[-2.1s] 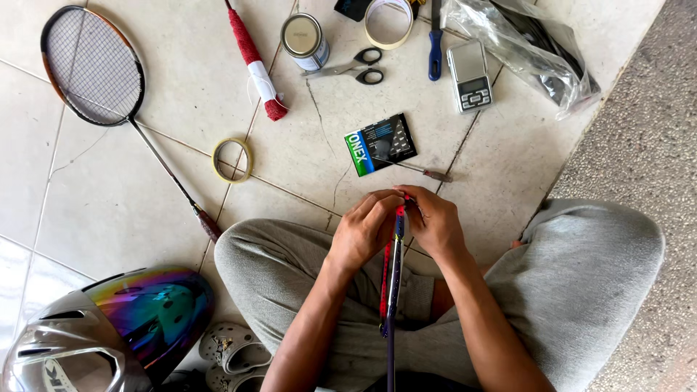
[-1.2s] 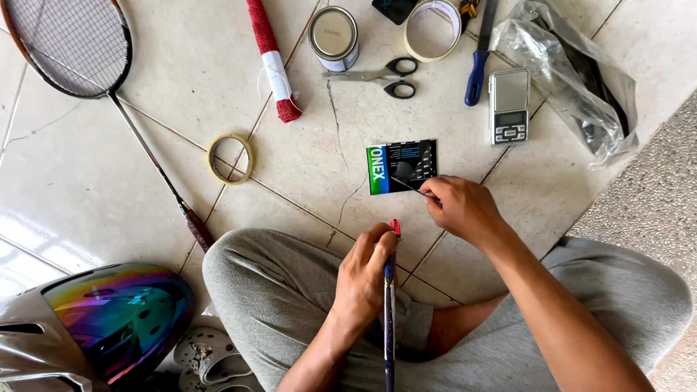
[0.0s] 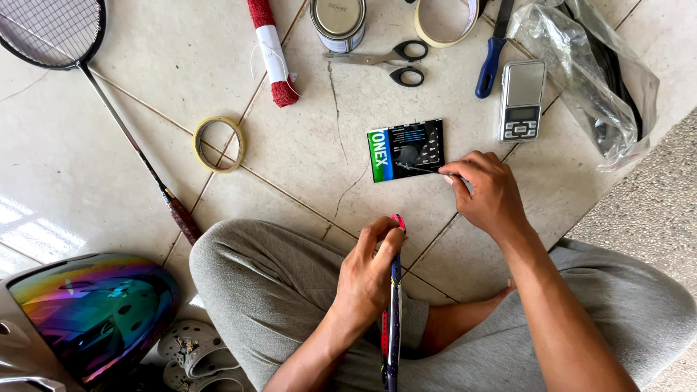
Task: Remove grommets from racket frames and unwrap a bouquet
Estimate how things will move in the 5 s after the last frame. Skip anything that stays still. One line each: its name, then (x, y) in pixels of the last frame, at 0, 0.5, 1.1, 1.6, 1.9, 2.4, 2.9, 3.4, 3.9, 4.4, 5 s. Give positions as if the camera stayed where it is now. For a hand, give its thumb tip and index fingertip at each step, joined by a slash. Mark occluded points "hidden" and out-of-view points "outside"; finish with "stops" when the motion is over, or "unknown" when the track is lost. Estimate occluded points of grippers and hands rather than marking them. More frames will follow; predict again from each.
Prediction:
pink and purple unstrung badminton racket: (394, 310) (399, 311) (402, 327) (410, 330) (418, 330) (412, 326) (441, 339) (416, 343) (424, 329) (412, 356) (413, 352)
clear-handled screwdriver: (451, 174) (449, 174) (455, 178) (484, 201) (640, 294) (550, 306) (574, 323) (583, 326) (585, 330) (511, 348) (489, 330)
left hand: (387, 252)/(401, 236) (393, 256)/(408, 239) (411, 262)/(426, 248) (410, 263)/(427, 250) (423, 272)/(438, 252) (413, 270)/(431, 246) (473, 280)/(455, 259) (445, 296)/(427, 243) (470, 283)/(437, 229) (444, 319)/(439, 246) (446, 316)/(442, 235)
right hand: (450, 176)/(443, 171) (461, 175)/(441, 170) (454, 175)/(445, 179) (485, 200)/(467, 197) (561, 272)/(569, 262) (527, 285)/(546, 291) (558, 307)/(563, 301) (571, 315)/(584, 311) (565, 315)/(584, 307) (495, 335)/(507, 341) (474, 321)/(484, 323)

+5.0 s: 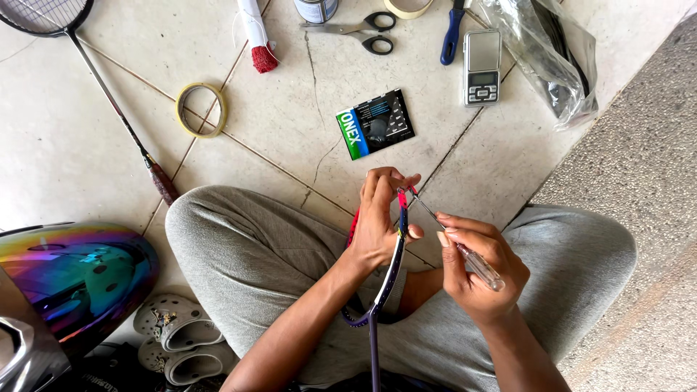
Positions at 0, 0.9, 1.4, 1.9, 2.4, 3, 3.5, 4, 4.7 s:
pink and purple unstrung badminton racket: (390, 278) (396, 277) (398, 275) (400, 277) (399, 275) (398, 277) (400, 278) stops
clear-handled screwdriver: (457, 244) (440, 238) (444, 242) (445, 239) (459, 255) (441, 246) (442, 244) (442, 241) (468, 258)
left hand: (417, 231)/(415, 175) (417, 238)/(418, 185) (419, 239)/(418, 184) (420, 240)/(420, 187) (421, 238)/(419, 185) (422, 236)/(420, 186) (427, 234)/(418, 187) (427, 238)/(421, 188) (426, 243)/(421, 190)
right hand: (443, 234)/(451, 232) (433, 233)/(443, 235) (435, 235)/(438, 233) (432, 225)/(437, 227) (448, 240)/(457, 241) (431, 236)/(432, 234) (436, 232)/(430, 233) (429, 230)/(428, 232) (453, 243)/(463, 244)

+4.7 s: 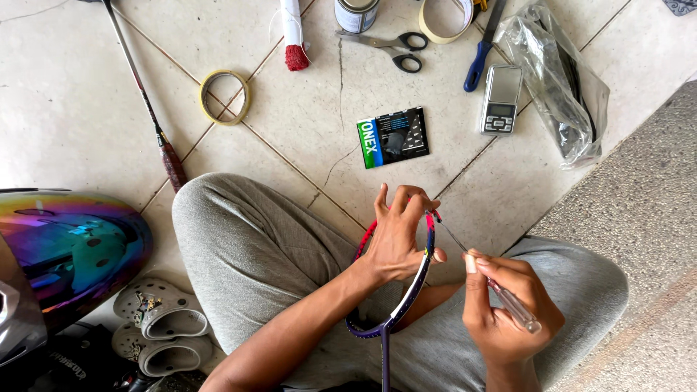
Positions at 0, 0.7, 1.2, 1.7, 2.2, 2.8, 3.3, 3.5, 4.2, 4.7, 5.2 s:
clear-handled screwdriver: (485, 278) (466, 262) (517, 280) (482, 162) (449, 151) (449, 155) (453, 156) (471, 158) (545, 278) (499, 273) (487, 269)
right hand: (471, 261)/(481, 263) (453, 239)/(462, 253) (495, 244)/(507, 269) (473, 166)/(459, 139) (452, 154)/(433, 150) (454, 158)/(435, 158) (459, 152)/(438, 159) (463, 155)/(450, 152) (525, 260)/(521, 259) (479, 259)/(487, 255) (468, 254)/(475, 250)

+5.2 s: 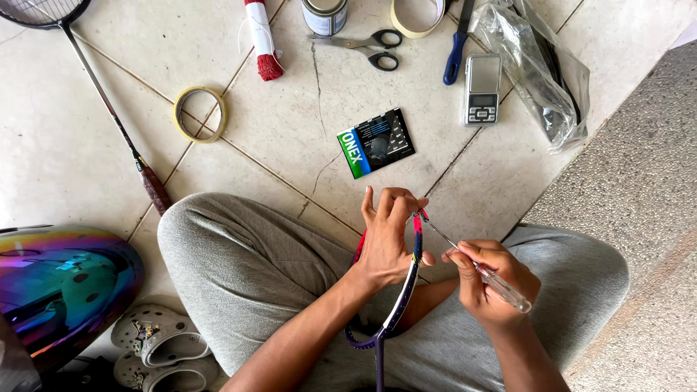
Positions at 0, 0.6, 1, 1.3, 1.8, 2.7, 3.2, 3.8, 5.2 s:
pink and purple unstrung badminton racket: (403, 298) (405, 296) (406, 298) (406, 298) (406, 297) (410, 299) (408, 299) (409, 301) (293, 265)
clear-handled screwdriver: (479, 268) (459, 273) (453, 269) (449, 266) (467, 283) (455, 276) (455, 274) (455, 277) (497, 234)
left hand: (430, 262)/(425, 203) (432, 258)/(424, 204) (430, 265)/(424, 206) (432, 262)/(425, 205) (430, 264)/(424, 206) (433, 269)/(424, 213) (430, 270)/(423, 212) (434, 274)/(426, 214) (387, 255)/(392, 148)
right hand: (459, 254)/(465, 249) (441, 260)/(455, 259) (442, 261)/(446, 253) (437, 257)/(440, 257) (452, 272)/(454, 268) (448, 270)/(445, 265) (444, 269)/(443, 259) (449, 273)/(441, 266) (467, 224)/(479, 243)

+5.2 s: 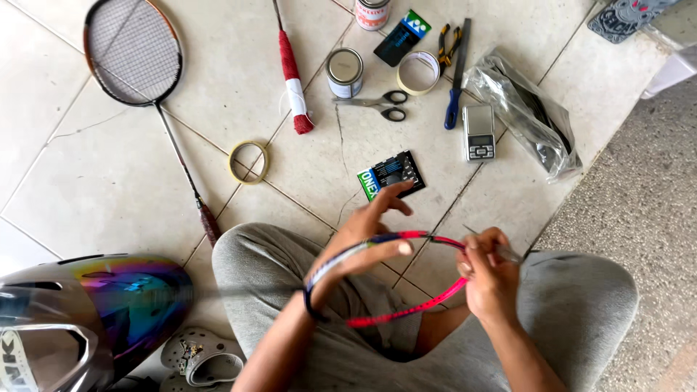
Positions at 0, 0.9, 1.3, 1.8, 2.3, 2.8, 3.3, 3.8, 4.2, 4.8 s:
pink and purple unstrung badminton racket: (321, 272) (295, 162) (281, 150) (293, 131) stops
clear-handled screwdriver: (493, 245) (410, 275) (428, 233) (411, 210) (407, 215) (404, 213) (411, 216) (414, 212) stops
left hand: (394, 253)/(399, 177) (326, 259)/(376, 230) (312, 211)/(332, 212) (366, 213)/(366, 197) (367, 214)/(365, 203) stops
right hand: (467, 238)/(479, 254) (377, 271)/(403, 277) (433, 204)/(426, 229) (412, 217)/(406, 206) (409, 221)/(399, 206) (411, 223)/(399, 209) (414, 222)/(398, 207) (421, 219)/(405, 206) (422, 217)/(403, 204) (415, 212)/(404, 199)

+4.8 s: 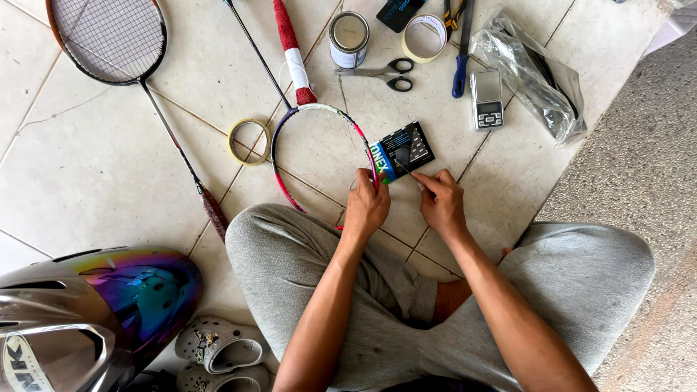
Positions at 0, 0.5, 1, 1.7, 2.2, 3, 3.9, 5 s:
pink and purple unstrung badminton racket: (294, 110) (293, 112) (347, 118) (552, 294) (525, 294) (619, 390) (608, 386) (603, 377)
clear-handled screwdriver: (423, 183) (426, 182) (492, 171) (581, 250) (578, 258) outside outside outside
left hand: (379, 185)/(374, 180) (380, 186)/(376, 182) (372, 234)/(387, 228) (486, 329)/(528, 334) (576, 310)/(541, 254) outside/(626, 322) outside/(621, 314) outside/(623, 317)
right hand: (424, 185)/(413, 173) (421, 186)/(410, 172) (489, 168)/(485, 140) (550, 242)/(534, 240) (555, 249)/(539, 257) outside outside (614, 381)/(648, 388)

